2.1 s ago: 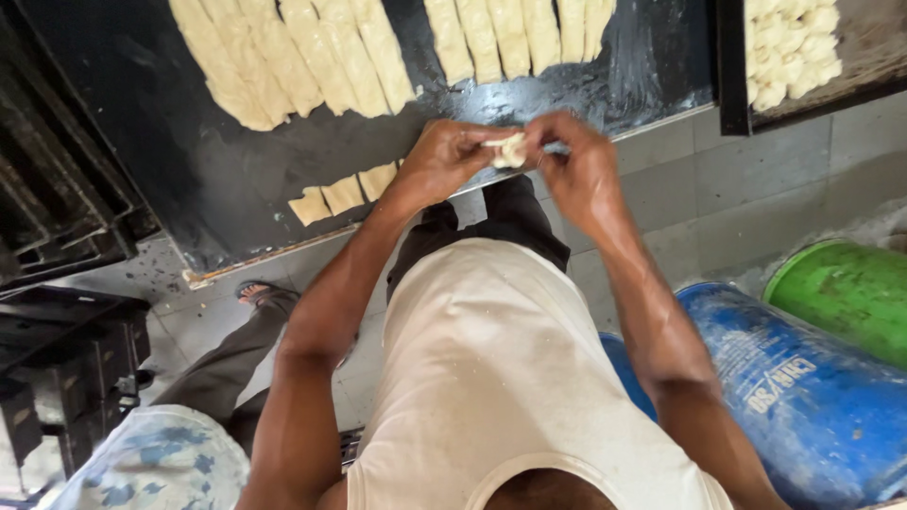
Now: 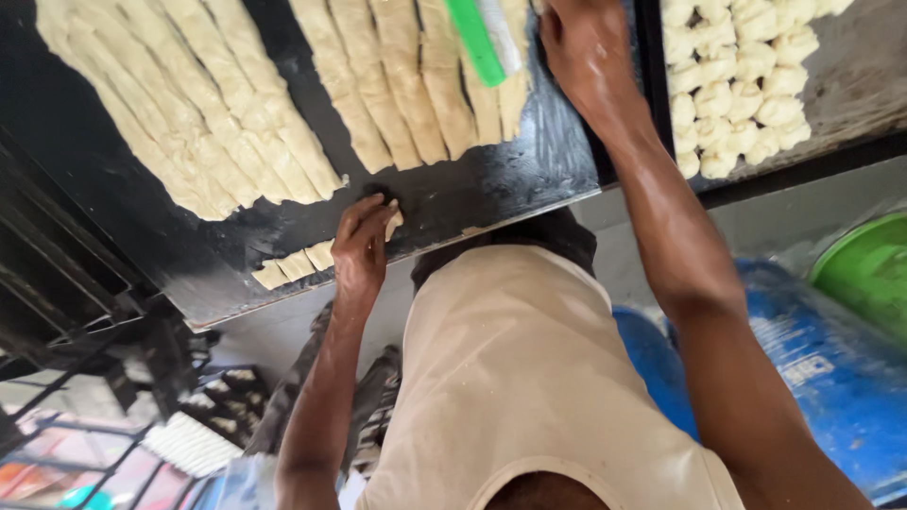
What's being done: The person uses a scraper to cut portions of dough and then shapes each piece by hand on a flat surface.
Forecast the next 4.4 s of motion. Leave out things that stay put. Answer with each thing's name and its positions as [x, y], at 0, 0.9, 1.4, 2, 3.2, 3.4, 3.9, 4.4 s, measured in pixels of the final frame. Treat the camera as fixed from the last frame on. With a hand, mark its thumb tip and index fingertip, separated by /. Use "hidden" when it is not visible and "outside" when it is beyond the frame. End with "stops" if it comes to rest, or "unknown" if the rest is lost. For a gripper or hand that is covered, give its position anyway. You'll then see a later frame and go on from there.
small dough piece: [391, 220] [417, 236] [402, 253] [470, 176] hidden hidden hidden hidden
small dough piece: hidden hidden hidden [339, 268] [387, 219] [351, 225] [344, 264] [383, 309]
left hand: [386, 220]/[392, 204] [412, 229]/[420, 205] [410, 241]/[429, 223] [467, 181]/[466, 162] [385, 226]/[379, 201] [356, 228]/[356, 215] [395, 235]/[394, 185] [438, 258]/[454, 233]
right hand: [560, 31]/[555, 18] [436, 249]/[437, 223] [412, 262]/[400, 259] [483, 256]/[470, 224] [735, 86]/[721, 72] [517, 130]/[517, 117] [525, 170]/[506, 154] [435, 247]/[432, 235]

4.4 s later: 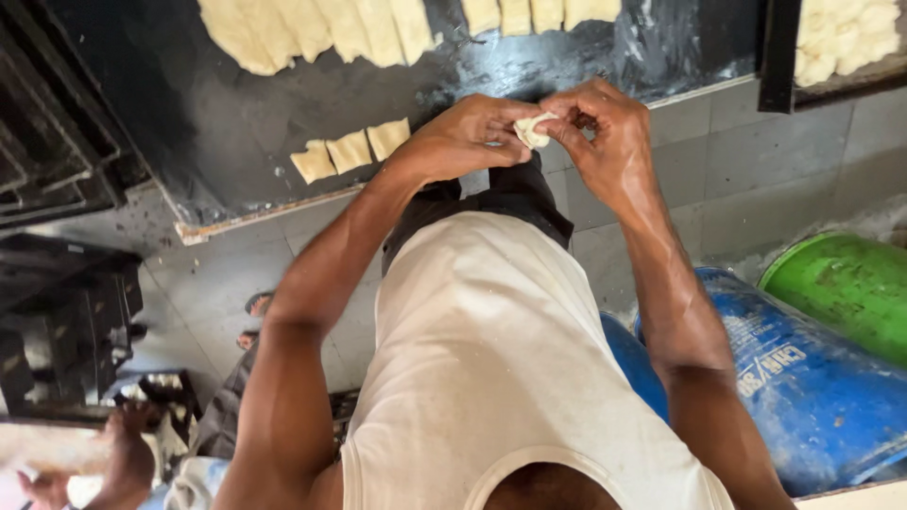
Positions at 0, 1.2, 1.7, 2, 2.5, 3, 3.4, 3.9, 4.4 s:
small dough piece: [533, 130] outside hidden hidden hidden hidden hidden hidden hidden
small dough piece: [388, 137] hidden hidden [392, 119] [482, 103] [510, 148] [531, 118] [579, 62] [778, 53]
left hand: [524, 147]/[546, 119] [846, 13]/outside [453, 88]/[457, 61] [385, 143]/[394, 126] [484, 112]/[488, 86] [512, 158]/[526, 114] [517, 145]/[536, 122] [571, 90]/[569, 67] [728, 58]/[760, 46]
right hand: [537, 120]/[540, 99] [847, 49]/[867, 38] outside [639, 21]/[649, 4] [640, 87]/[640, 73] [506, 147]/[516, 125] [535, 146]/[553, 104] [663, 68]/[667, 22] [730, 78]/[768, 50]

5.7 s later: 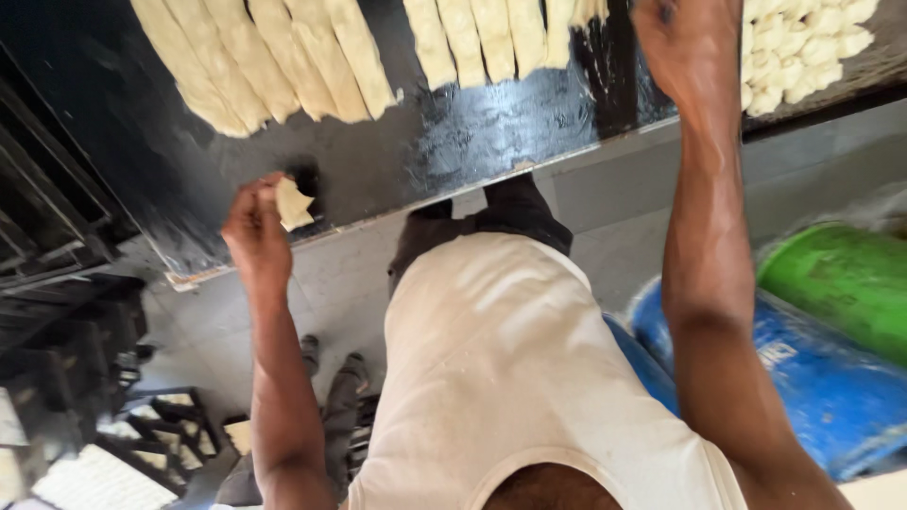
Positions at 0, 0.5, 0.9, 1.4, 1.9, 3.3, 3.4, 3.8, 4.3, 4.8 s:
small dough piece: [292, 203] [436, 211] [457, 141] [519, 155] [534, 161] hidden hidden hidden hidden hidden
small dough piece: [310, 221] [310, 221] [310, 221] [310, 221] [310, 221] [261, 237] [269, 242] [366, 199] [488, 172] [495, 175]
left hand: [279, 189]/[289, 181] [433, 188]/[443, 177] [461, 143]/[460, 121] [525, 157]/[541, 124] [523, 175]/[543, 138] [270, 249]/[244, 236] [283, 250]/[255, 243] [369, 212]/[363, 191] [485, 182]/[490, 160] [492, 180]/[513, 160]

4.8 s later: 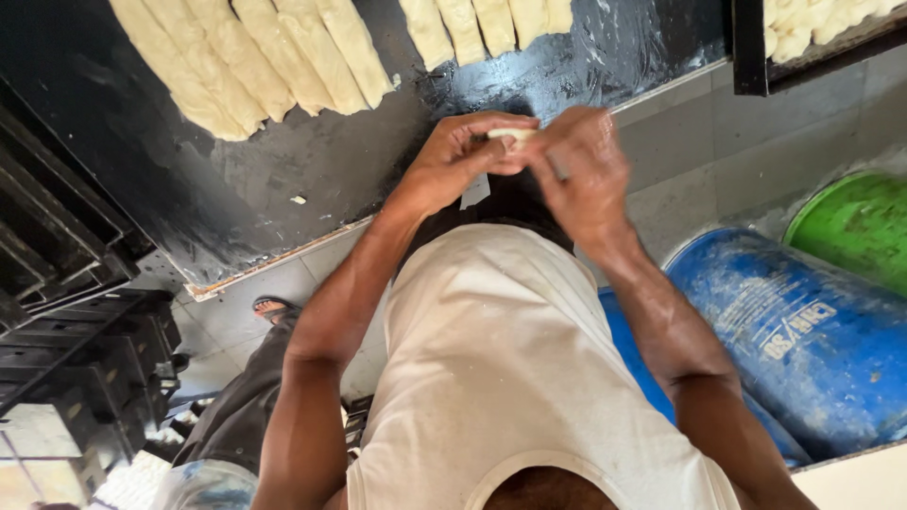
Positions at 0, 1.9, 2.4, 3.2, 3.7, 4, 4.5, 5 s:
long dough strip: [357, 47] [357, 47] [396, 80] [479, 151] [435, 165] [491, 128] [523, 130] [462, 150]
left hand: [509, 141]/[530, 117] [304, 33]/outside [202, 199]/[188, 166] [432, 233]/[398, 184] [536, 168]/[516, 120] [461, 189]/[447, 162] [425, 209]/[413, 178] [356, 228]/[330, 194]
right hand: [528, 155]/[533, 134] outside unknown

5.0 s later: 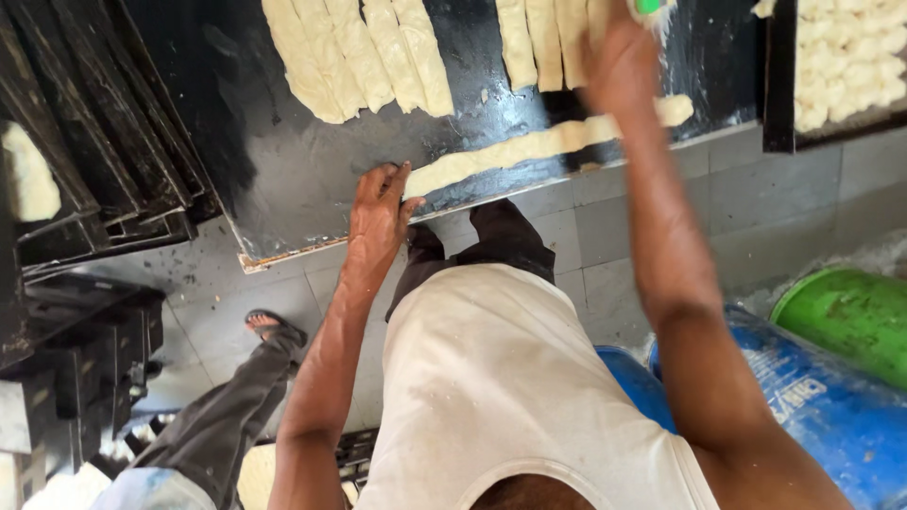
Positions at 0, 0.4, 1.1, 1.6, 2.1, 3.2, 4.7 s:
green-handled dough scraper: [651, 7] [590, 54] [423, 136] [539, 94] [665, 60] outside outside
small dough piece: hidden hidden hidden [395, 207] [504, 168] [552, 103] [532, 89]
left hand: [425, 201]/[410, 163] [430, 206]/[395, 152] [390, 201]/[382, 182] [408, 216]/[394, 188] [511, 176]/[496, 146] [564, 104]/[562, 76] [520, 92]/[538, 55]
right hand: [582, 69]/[603, 22] [567, 24]/outside [436, 151]/[427, 128] [543, 103]/[549, 78] [651, 81]/[678, 44] [759, 49]/[776, 33] [549, 97]/[559, 59]

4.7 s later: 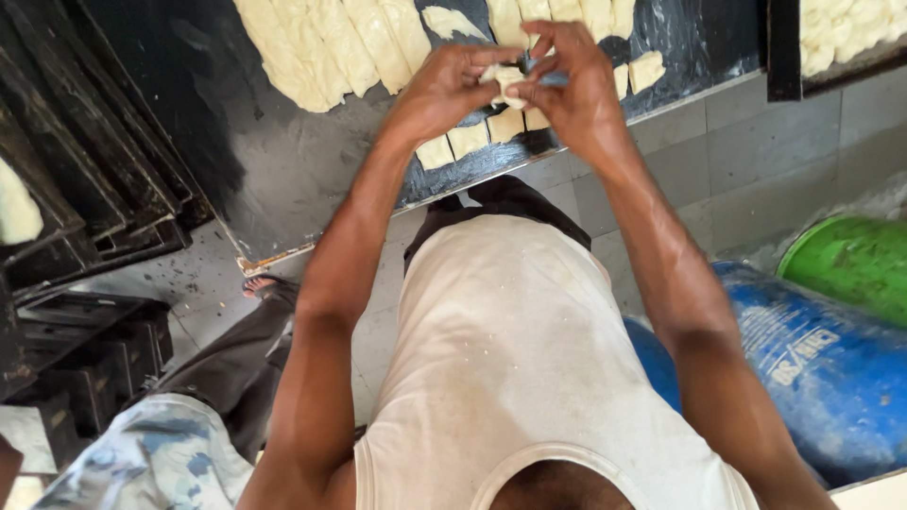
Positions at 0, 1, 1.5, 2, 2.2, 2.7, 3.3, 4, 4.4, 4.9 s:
small dough piece: [506, 84] [668, 38] hidden hidden hidden hidden hidden hidden hidden hidden
small dough piece: [618, 81] [618, 81] [618, 81] [618, 81] [597, 106] [698, 3] [655, 81] [642, 96] [690, 56] hidden
small dough piece: [646, 71] [646, 71] [646, 71] [646, 71] [643, 88] [666, 58] [697, 18] stops
left hand: [494, 86]/[510, 49] [659, 52]/[678, 16] outside [613, 109]/[631, 74] [589, 134]/[620, 106] [695, 5]/outside [640, 101]/[665, 57] [652, 113]/[663, 69] [683, 56]/[683, 50] outside
right hand: [523, 92]/[531, 54] [670, 83]/[683, 53] unknown

